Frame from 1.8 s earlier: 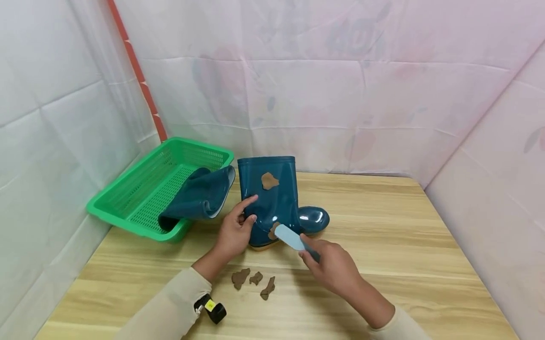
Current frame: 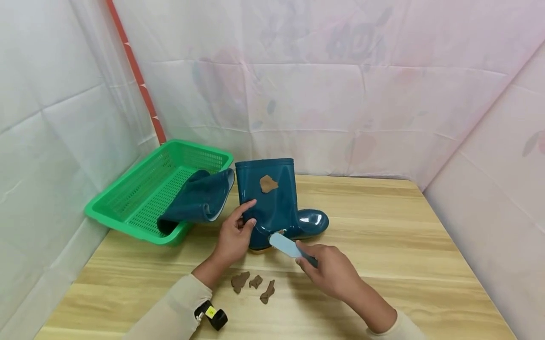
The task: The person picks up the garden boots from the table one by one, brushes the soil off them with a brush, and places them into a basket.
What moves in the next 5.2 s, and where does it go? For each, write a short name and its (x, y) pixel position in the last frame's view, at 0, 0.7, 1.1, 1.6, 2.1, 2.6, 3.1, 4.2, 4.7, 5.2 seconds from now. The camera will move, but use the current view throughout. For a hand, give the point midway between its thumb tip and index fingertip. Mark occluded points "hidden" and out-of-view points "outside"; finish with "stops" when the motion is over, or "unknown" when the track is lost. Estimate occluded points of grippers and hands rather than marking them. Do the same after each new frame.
light blue scrub brush: (292, 248) (301, 235) (295, 242) (292, 243) (288, 246) (299, 227) (301, 222) (287, 218) (286, 216) (283, 211)
small brown soil clump: (278, 235) (276, 237) (273, 239) (274, 247) (276, 256) (263, 259) stops
right hand: (302, 251) (308, 240) (303, 246) (302, 248) (300, 249) (309, 233) (311, 227) (296, 222) (294, 220) (294, 215)

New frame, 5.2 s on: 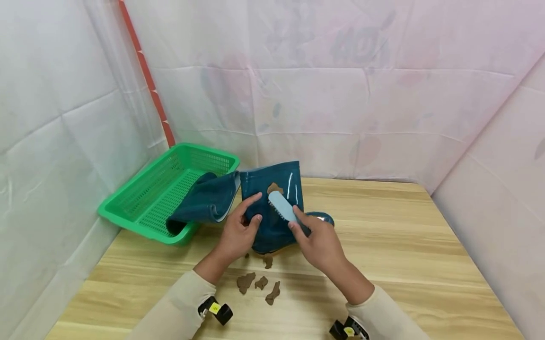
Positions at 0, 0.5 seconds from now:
light blue scrub brush: (288, 212) (301, 207)

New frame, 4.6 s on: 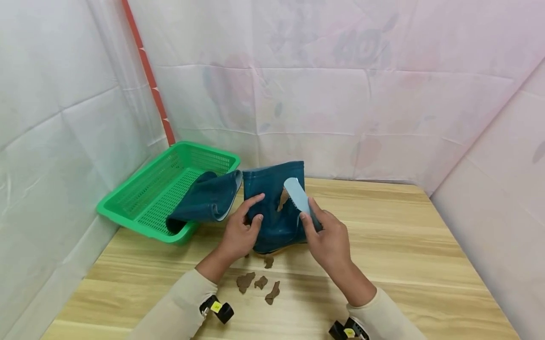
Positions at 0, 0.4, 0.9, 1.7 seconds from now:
light blue scrub brush: (301, 202) (308, 211) (314, 206) (324, 231)
large brown soil clump: (283, 199) (290, 207) (294, 282) (294, 282)
right hand: (311, 209) (318, 215) (324, 213) (334, 237)

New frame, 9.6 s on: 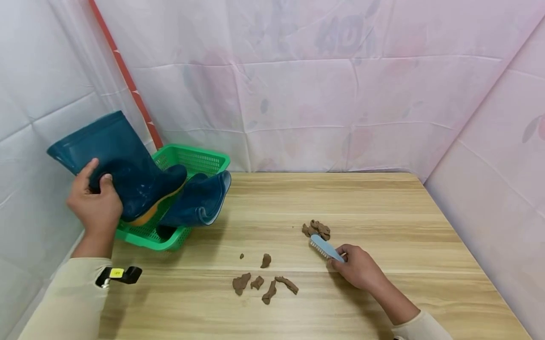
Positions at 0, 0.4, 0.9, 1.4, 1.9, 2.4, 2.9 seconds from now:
teal rubber boot: (122, 173) (126, 180) (122, 191) stops
light blue scrub brush: (328, 249) (329, 250) (329, 250) (330, 249) (344, 246) (360, 249) (372, 254)
left hand: (100, 165) (106, 172) (101, 187) (102, 197) (109, 212) (189, 250) (237, 272)
right hand: (339, 262) (339, 263) (339, 263) (341, 263) (353, 256) (370, 259) (384, 263)

